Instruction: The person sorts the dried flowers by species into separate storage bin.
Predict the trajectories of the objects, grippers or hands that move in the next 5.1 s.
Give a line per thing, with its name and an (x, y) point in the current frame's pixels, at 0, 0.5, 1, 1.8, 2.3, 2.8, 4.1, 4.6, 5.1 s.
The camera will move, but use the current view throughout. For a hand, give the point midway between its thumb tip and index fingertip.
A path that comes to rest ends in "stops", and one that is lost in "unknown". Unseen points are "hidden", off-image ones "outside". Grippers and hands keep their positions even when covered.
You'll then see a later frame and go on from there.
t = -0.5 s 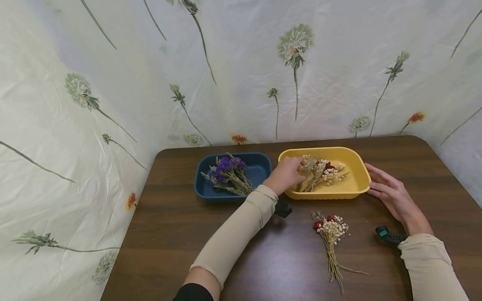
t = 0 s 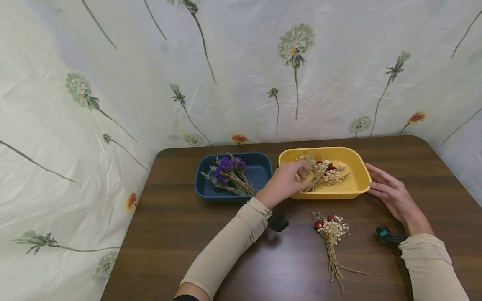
white and red dried flower bunch with long stems: (330, 237) (330, 237) (331, 236) (322, 233) (322, 233) (323, 233) (320, 192) (316, 175) (318, 172)
left hand: (317, 177) (327, 214) (333, 246) (324, 235) (325, 234) (325, 234) (321, 197) (317, 177) (320, 172)

